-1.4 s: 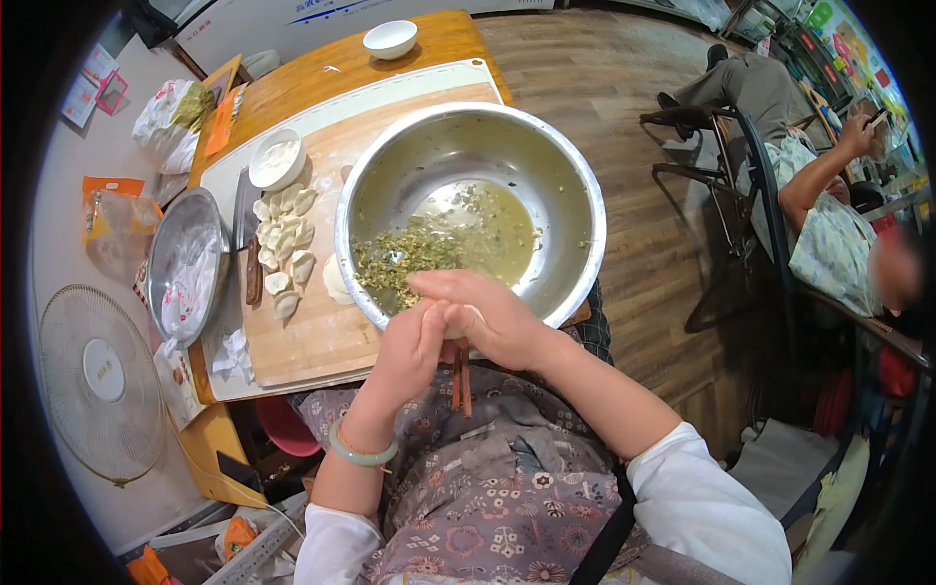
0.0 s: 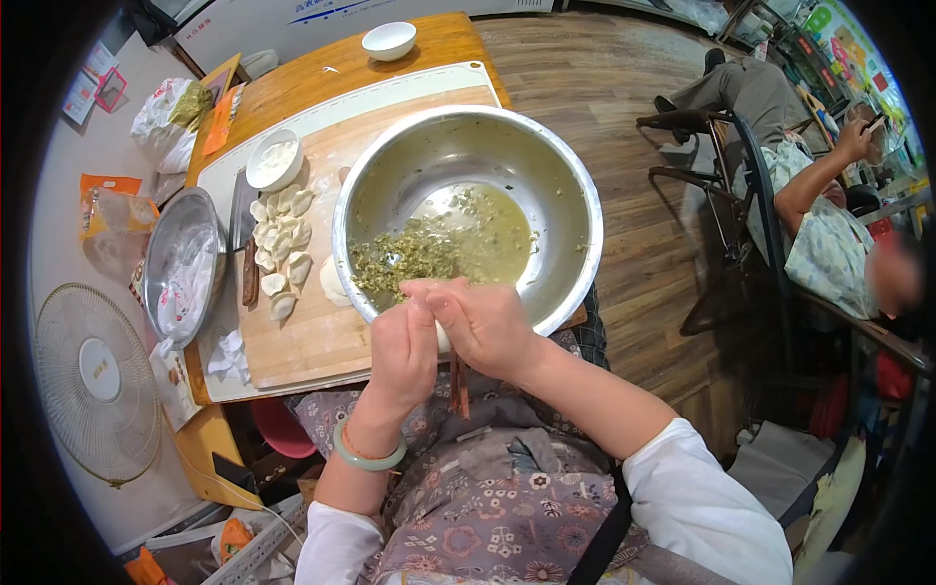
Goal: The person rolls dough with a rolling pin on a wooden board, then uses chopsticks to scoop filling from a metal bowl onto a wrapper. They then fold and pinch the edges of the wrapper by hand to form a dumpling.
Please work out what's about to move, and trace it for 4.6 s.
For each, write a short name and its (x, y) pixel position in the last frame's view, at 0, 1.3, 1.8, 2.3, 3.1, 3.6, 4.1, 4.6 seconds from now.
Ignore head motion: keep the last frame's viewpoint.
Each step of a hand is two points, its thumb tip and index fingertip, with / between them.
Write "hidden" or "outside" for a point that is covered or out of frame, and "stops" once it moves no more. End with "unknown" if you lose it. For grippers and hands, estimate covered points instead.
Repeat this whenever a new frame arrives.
pair of brown wooden chopsticks: (458, 374) (458, 374) (458, 374) (446, 339) (477, 269) (441, 223) (492, 240) (577, 252)
white dumpling: (442, 335) (389, 347) (305, 315) stops
white dumpling wrapper: (335, 281) (335, 281) (335, 281) (332, 278) (328, 273) (331, 288) (286, 247) (401, 205)
left hand: (423, 299)/(456, 288) (367, 370)/(369, 351) (300, 310)/(298, 302) (343, 258)/(338, 251) (328, 269)/(325, 266) (308, 285)/(315, 277) (258, 249)/(271, 230) (387, 197)/(404, 192)
right hand: (429, 302)/(415, 288) (390, 380)/(369, 313) (466, 328)/(438, 302) (484, 371)/(459, 349) (467, 283)/(457, 273) (429, 246)/(420, 230) (468, 264)/(456, 250) (555, 269)/(551, 252)

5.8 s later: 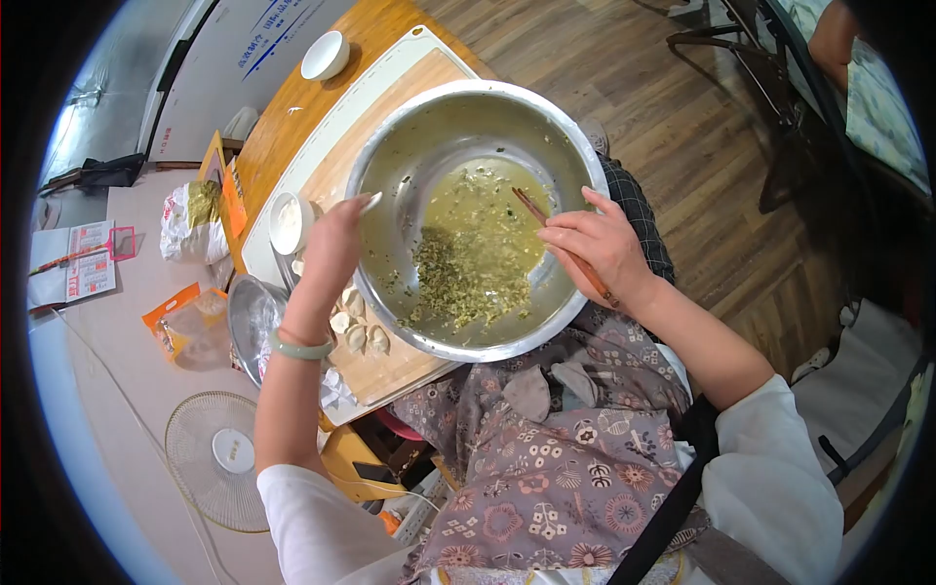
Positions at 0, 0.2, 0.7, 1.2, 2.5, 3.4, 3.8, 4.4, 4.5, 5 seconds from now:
pair of brown wooden chopsticks: (563, 247) (563, 247) (541, 315) (491, 287) (457, 295) (403, 355) (429, 405) (459, 352) (497, 384) (497, 384)
white dumpling wrapper: (369, 203) (383, 230) (419, 292) (335, 385) (428, 354) (408, 309) (410, 294) (397, 309) (406, 309) (449, 293)
left hand: (358, 217)/(370, 202) (408, 281)/(412, 278) (399, 294)/(409, 279) (315, 402)/(308, 375) (402, 359)/(410, 334) (370, 321)/(382, 288) (376, 305)/(387, 277) (359, 318)/(368, 286) (368, 315)/(378, 282) (404, 314)/(420, 276)

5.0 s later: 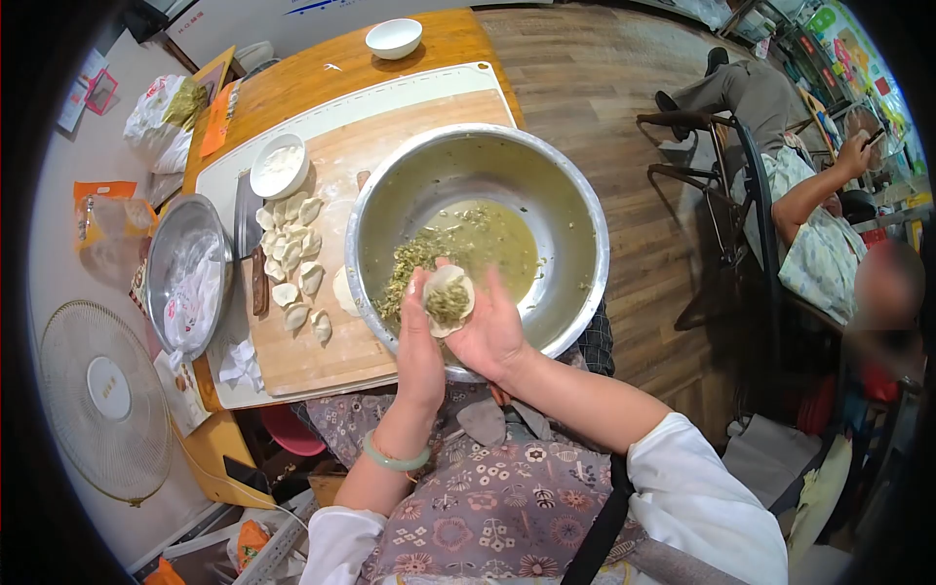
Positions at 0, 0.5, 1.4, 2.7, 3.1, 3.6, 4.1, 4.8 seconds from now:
white dumpling wrapper: (448, 300) (450, 300) (439, 306) (464, 295) (457, 306) (453, 315) (452, 325) (453, 312)
left hand: (408, 301)/(429, 273) (448, 319)/(443, 303) (426, 331)/(420, 319) (401, 310)/(394, 286) (431, 338)/(445, 324) (427, 341)/(438, 323) (432, 340)/(430, 326) (432, 321)/(433, 306)
right hand: (495, 264)/(437, 262) (493, 262)/(437, 267) (436, 339)/(426, 277) (454, 320)/(453, 254) (453, 329)/(442, 265) (448, 343)/(433, 282) (437, 346)/(425, 303) (443, 329)/(437, 284)

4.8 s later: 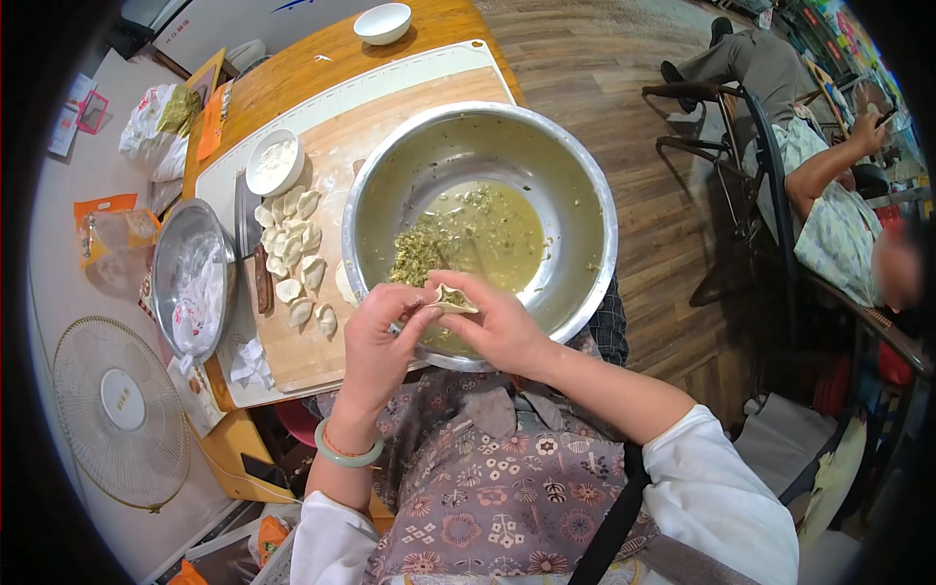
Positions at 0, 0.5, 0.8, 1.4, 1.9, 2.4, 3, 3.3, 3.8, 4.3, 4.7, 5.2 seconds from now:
white dumpling wrapper: (452, 301) (459, 318) (453, 293) (447, 321) (461, 322) (452, 319) (444, 316) (450, 336) (453, 347) (409, 321) (430, 320) (321, 322)
left hand: (430, 313)/(430, 297) (441, 323)/(440, 304) (432, 328)/(383, 255) (446, 313)/(422, 264) (427, 310)/(457, 310) (446, 325)/(460, 328) (414, 296)/(457, 321) (429, 313)/(465, 340) (437, 313)/(455, 307) (457, 359)/(404, 274) (437, 349)/(409, 298) (323, 335)/(320, 317)
right hand: (443, 319)/(434, 274) (444, 332)/(435, 265) (452, 308)/(440, 267) (442, 335)/(434, 299) (441, 349)/(424, 281) (448, 341)/(419, 296) (455, 301)/(436, 282) (449, 318)/(426, 299) (443, 315)/(434, 303) (426, 348)/(423, 262) (431, 338)/(412, 291) (434, 324)/(422, 275)

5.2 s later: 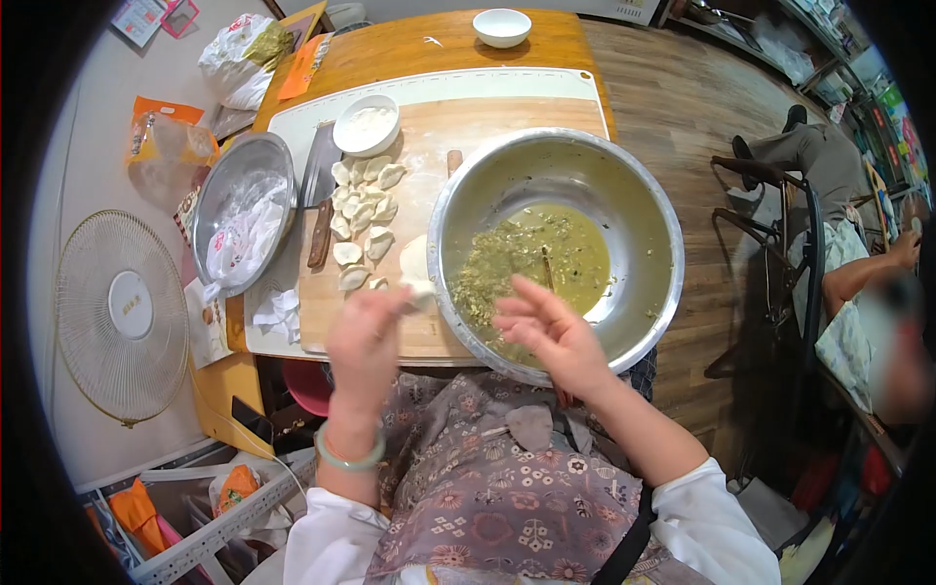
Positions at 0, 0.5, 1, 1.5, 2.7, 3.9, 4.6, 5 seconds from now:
pair of brown wooden chopsticks: (548, 278) (548, 278) (548, 278) (548, 278) (580, 314) (579, 314) (569, 304) (571, 327)
white dumpling wrapper: (418, 295) (378, 291) (320, 287) stops
white dumpling wrapper: (417, 259) (417, 259) (417, 259) (417, 259) hidden (403, 288) (414, 324) (437, 333)
left hand: (400, 308)/(406, 290) (397, 318)/(391, 302) (311, 291)/(308, 289) (329, 289)/(318, 285) (422, 256)/(422, 253) (373, 283)/(386, 268) (384, 320)/(395, 299) (417, 321)/(434, 301)
right hand: (517, 328)/(514, 279) (538, 309)/(532, 275) (540, 305)/(531, 275) (578, 340)/(555, 324) (579, 314)/(572, 306) (570, 320)/(557, 308) (557, 313)/(544, 300) (564, 336)/(553, 324)

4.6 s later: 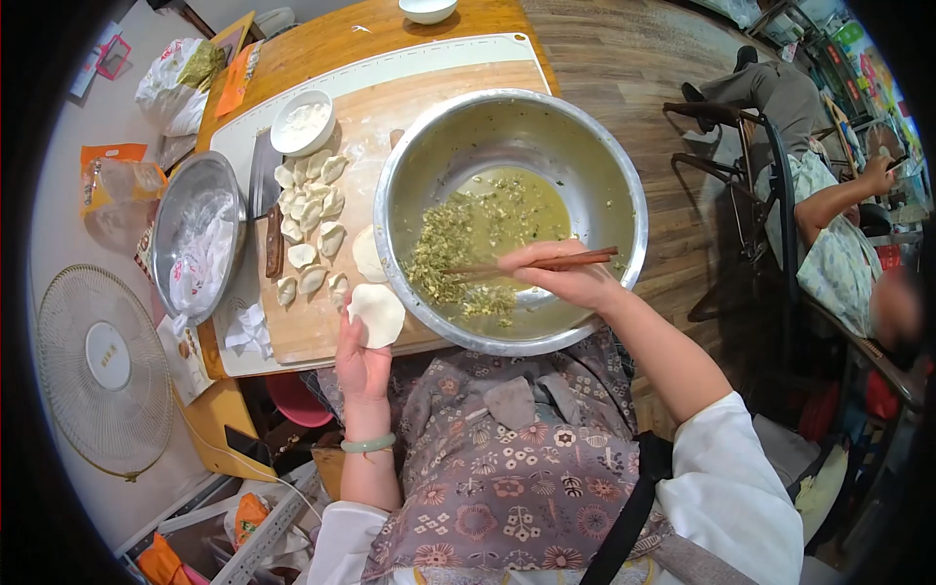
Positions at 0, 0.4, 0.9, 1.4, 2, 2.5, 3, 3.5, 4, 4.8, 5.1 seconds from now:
pair of brown wooden chopsticks: (529, 265) (535, 288) (475, 392) (508, 368) (485, 408) (528, 390) (514, 347) (530, 316) (515, 344) (476, 397) (487, 375)
white dumpling wrapper: (376, 314) (399, 319) (398, 324) (400, 323) (399, 333) (387, 328) (398, 324) (397, 322) (400, 321) (396, 313) (397, 311)
left hand: (347, 316)/(354, 292) (377, 310)/(392, 287) (370, 321)/(391, 295) (369, 320)/(391, 291) (369, 333)/(387, 304) (356, 332)/(375, 304) (368, 322)/(388, 295) (368, 320)/(386, 293) (371, 316)/(389, 289) (371, 309)/(390, 282) (369, 308)/(385, 280)
right hand: (520, 276)/(504, 265) (531, 299)/(516, 288) (489, 411)/(468, 404) (516, 394)/(493, 382) (501, 422)/(478, 418) (527, 399)/(510, 396) (505, 352)/(483, 343) (517, 328)/(503, 318) (506, 347)/(483, 341) (494, 417)/(471, 414) (495, 395)/(474, 390)

